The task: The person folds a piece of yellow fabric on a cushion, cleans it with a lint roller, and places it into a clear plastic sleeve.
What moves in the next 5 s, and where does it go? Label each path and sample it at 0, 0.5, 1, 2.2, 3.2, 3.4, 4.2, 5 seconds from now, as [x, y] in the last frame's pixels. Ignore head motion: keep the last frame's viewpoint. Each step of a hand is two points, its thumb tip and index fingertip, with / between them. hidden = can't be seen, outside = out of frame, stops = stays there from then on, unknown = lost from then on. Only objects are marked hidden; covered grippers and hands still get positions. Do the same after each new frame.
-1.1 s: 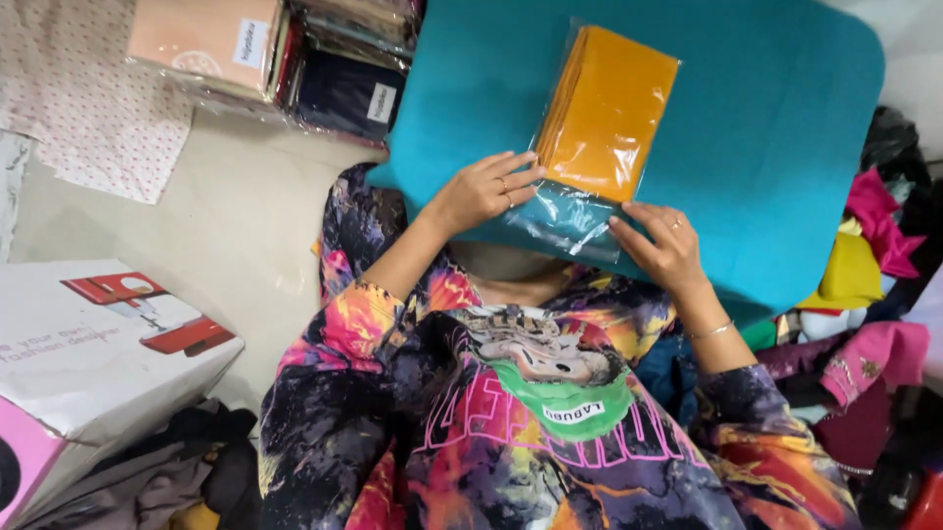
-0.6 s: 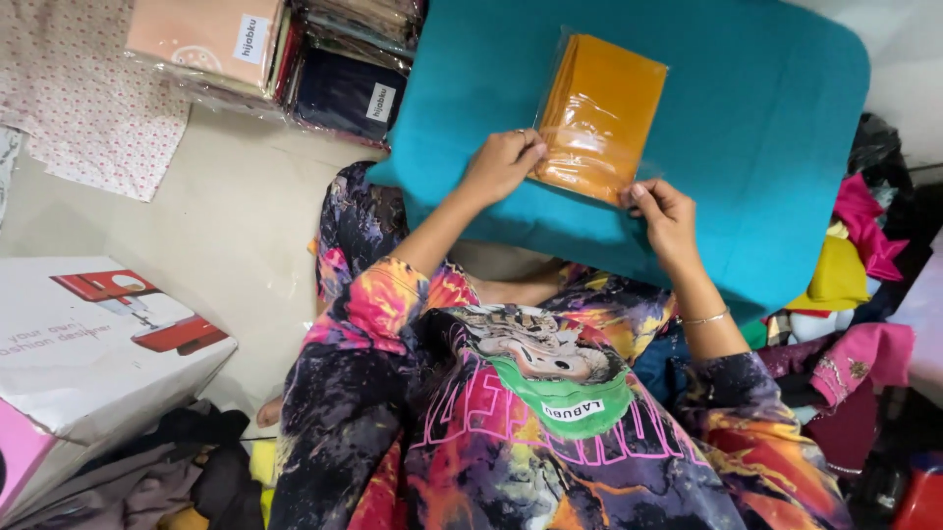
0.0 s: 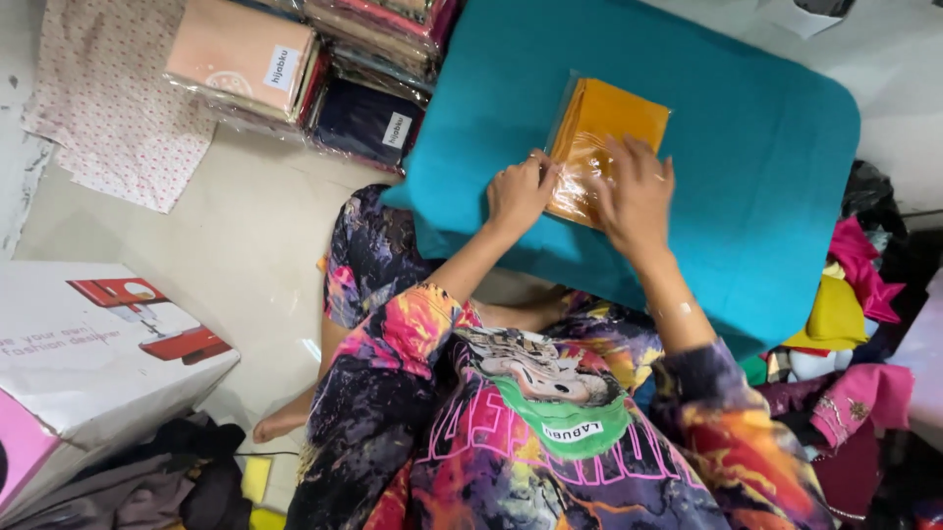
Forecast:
yellow fabric in clear plastic sleeve: [607, 152] [605, 156] [612, 156] [607, 162] [606, 143] [640, 153] [579, 179] [480, 159]
left hand: [556, 170]/[547, 172] [552, 167]/[546, 162] [614, 186]/[617, 146] [602, 160]/[599, 120] [573, 169]/[582, 128] [619, 115]/[609, 97] [548, 157]/[536, 151] [436, 146]/[428, 148]
right hand: [587, 177]/[608, 140] [561, 151]/[575, 106] [570, 153]/[577, 111] [605, 136]/[616, 100] [673, 156]/[671, 150] [754, 87]/[760, 48] [681, 211]/[682, 198] [687, 211]/[682, 204]

